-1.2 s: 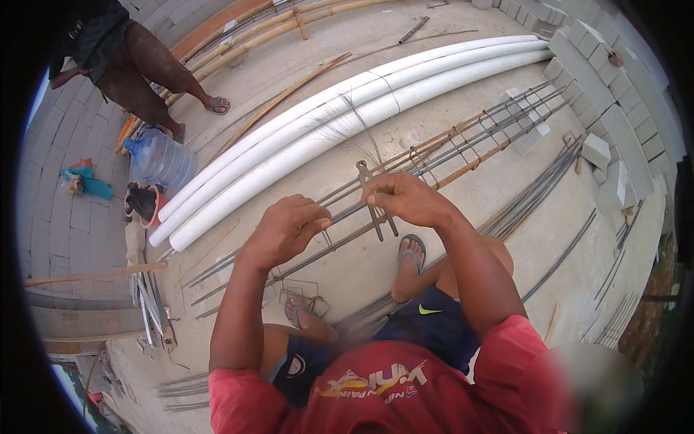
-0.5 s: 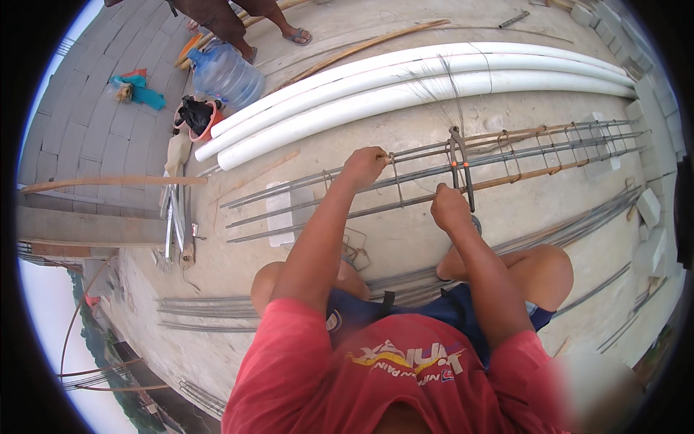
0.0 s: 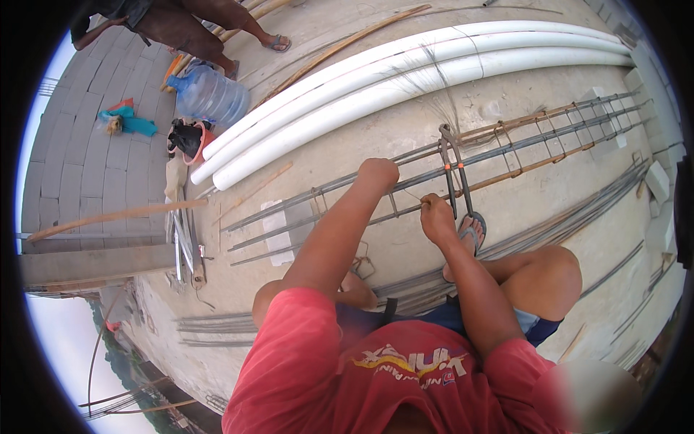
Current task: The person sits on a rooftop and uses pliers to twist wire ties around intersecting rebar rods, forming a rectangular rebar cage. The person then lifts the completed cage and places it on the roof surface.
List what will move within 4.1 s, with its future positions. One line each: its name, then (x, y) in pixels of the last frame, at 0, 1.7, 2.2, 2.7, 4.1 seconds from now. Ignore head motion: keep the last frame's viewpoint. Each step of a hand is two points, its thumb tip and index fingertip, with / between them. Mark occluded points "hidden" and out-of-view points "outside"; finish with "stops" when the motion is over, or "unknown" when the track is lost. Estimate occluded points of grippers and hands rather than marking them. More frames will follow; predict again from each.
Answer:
thin tie wire: (410, 195) (387, 193) stops
left hand: (385, 179)/(387, 179) (383, 203)/(381, 201) (388, 197)/(382, 186) (388, 195)/(386, 189) (387, 188)/(387, 189)
right hand: (425, 203)/(423, 200) (392, 194)/(400, 198) stops

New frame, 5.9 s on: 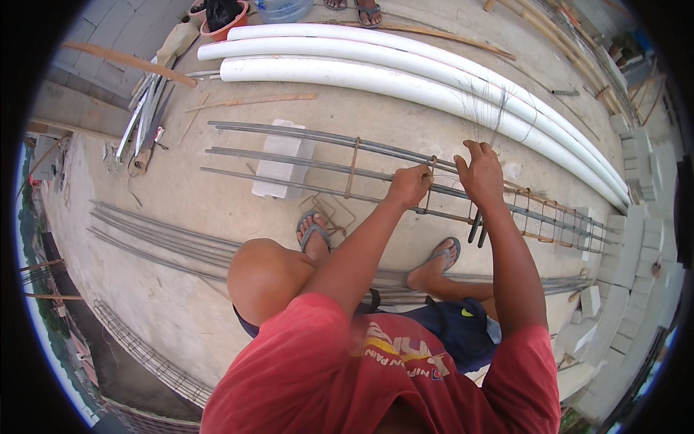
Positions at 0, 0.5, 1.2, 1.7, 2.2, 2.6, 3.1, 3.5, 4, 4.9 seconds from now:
long-handled steel pliers: (479, 220) (496, 203) (464, 181) (462, 184) (467, 188) (461, 186) (469, 184) (461, 180) (464, 180) (468, 188)
left hand: (430, 180)/(426, 177) (430, 176)/(426, 174) (432, 174)/(430, 172) (436, 178)/(434, 174) (477, 188)/(470, 177) (487, 192)/(482, 177) (487, 190)/(480, 177) (486, 188)/(482, 173) (487, 186)/(481, 170) (470, 194)/(477, 173)
right hand: (455, 161)/(468, 148) (490, 215)/(490, 219) (479, 195)/(474, 166) (473, 190)/(486, 181) (487, 195)/(490, 189) (496, 193)/(506, 195) (502, 191)/(509, 185) (490, 175)/(493, 167) (496, 180)/(498, 166) (490, 195)/(493, 191)

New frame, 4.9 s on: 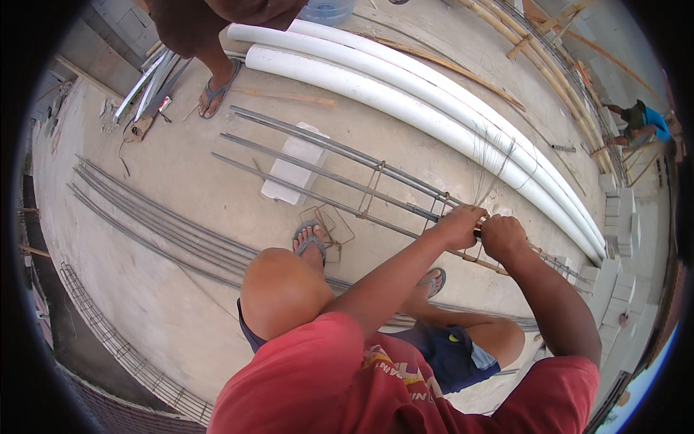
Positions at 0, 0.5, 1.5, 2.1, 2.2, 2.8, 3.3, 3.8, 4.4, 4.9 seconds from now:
long-handled steel pliers: (475, 228) (466, 250) (491, 249) stops
thin tie wire: hidden hidden (468, 198) (369, 192) (368, 193) (376, 191) stops
left hand: (474, 233)/(482, 215) (446, 222)/(443, 222) (462, 196)/(450, 190) (354, 178)/(348, 173) (355, 182)/(347, 180) (374, 184)/(373, 185) (378, 187)/(376, 186) (372, 193)/(377, 184) (373, 191)/(373, 187) (375, 187)/(377, 183)
right hand: (491, 237)/(495, 233) (485, 261)/(485, 258) (472, 211)/(475, 202) (388, 215)/(388, 215) (382, 207)/(382, 211) (380, 198)/(384, 201) (378, 194)/(377, 199) (368, 213)/(375, 196) (376, 191)/(381, 190) (373, 208)/(374, 196)

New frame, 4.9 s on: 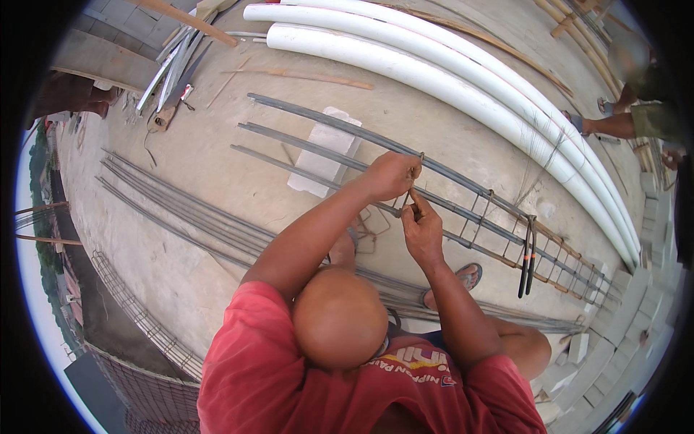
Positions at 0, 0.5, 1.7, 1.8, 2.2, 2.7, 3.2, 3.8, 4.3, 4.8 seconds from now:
long-handled steel pliers: (528, 256) (528, 256) (488, 194) (476, 192) (466, 192) (447, 190) (453, 186) (439, 164) (464, 186) (491, 193)
left hand: (410, 181)/(413, 177) (401, 190)/(405, 177) (406, 181)/(409, 179) (408, 182)/(410, 180) (409, 183)/(410, 183) (450, 205)/(444, 178) (455, 207)/(458, 178) (449, 185)/(450, 162) (464, 210)/(464, 194) (480, 216)/(482, 199)
right hand: (406, 206)/(408, 191) (503, 230)/(524, 213) (483, 205)/(473, 180) (473, 198)/(464, 174) (455, 199)/(456, 173) (464, 210)/(460, 201) (469, 202)/(473, 198) (467, 169)/(465, 156) (474, 191)/(462, 166) (488, 216)/(509, 211)

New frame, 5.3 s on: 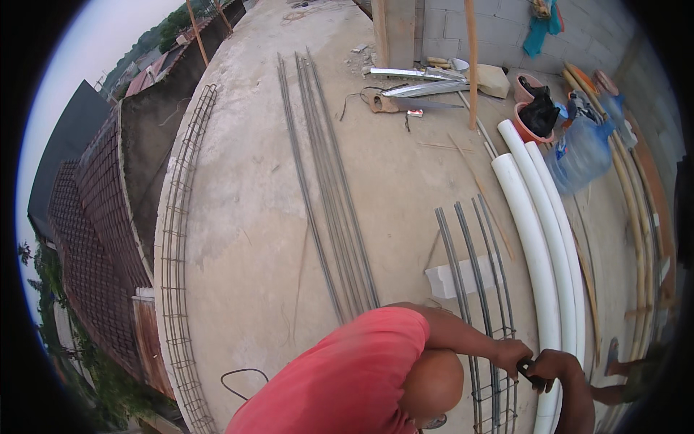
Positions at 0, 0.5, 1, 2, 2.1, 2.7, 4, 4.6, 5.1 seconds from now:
long-handled steel pliers: (527, 369) (511, 367) (438, 403) (457, 397) (457, 397) (457, 397) hidden hidden hidden
rectangular rebar cage: (494, 385) (494, 385) (494, 385) (474, 430) (473, 429) (476, 431) (480, 386) (490, 389) (433, 288)
left hand: (510, 377)/(519, 364) (521, 339)/(529, 318) (512, 312)/(514, 298) (463, 400)/(478, 393) (463, 399)/(477, 392) (473, 388)/(480, 381) (512, 327)/(520, 269) (526, 418)/(507, 397) (242, 80)/(286, 111)
right hand: (523, 375)/(533, 384) (515, 388)/(512, 394) (438, 427)/(437, 410) outside outside outside unknown

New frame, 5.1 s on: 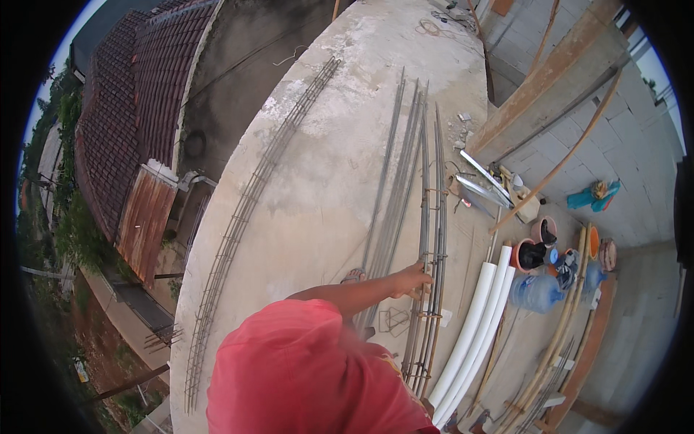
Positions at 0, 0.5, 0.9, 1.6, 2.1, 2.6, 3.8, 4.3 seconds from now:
rectangular rebar cage: (426, 320) (431, 229) (411, 156) (360, 47) (331, 8) outside outside outside
left hand: (437, 283)/(435, 275) (434, 180)/(432, 180) (412, 113)/(408, 120) (347, 28)/(346, 31) outside outside outside outside
right hand: (413, 398)/(413, 406) (430, 322)/(435, 334) (417, 227)/(422, 240) (382, 79)/(386, 94) (349, 21)/(350, 37) outside/(339, 5) outside outside

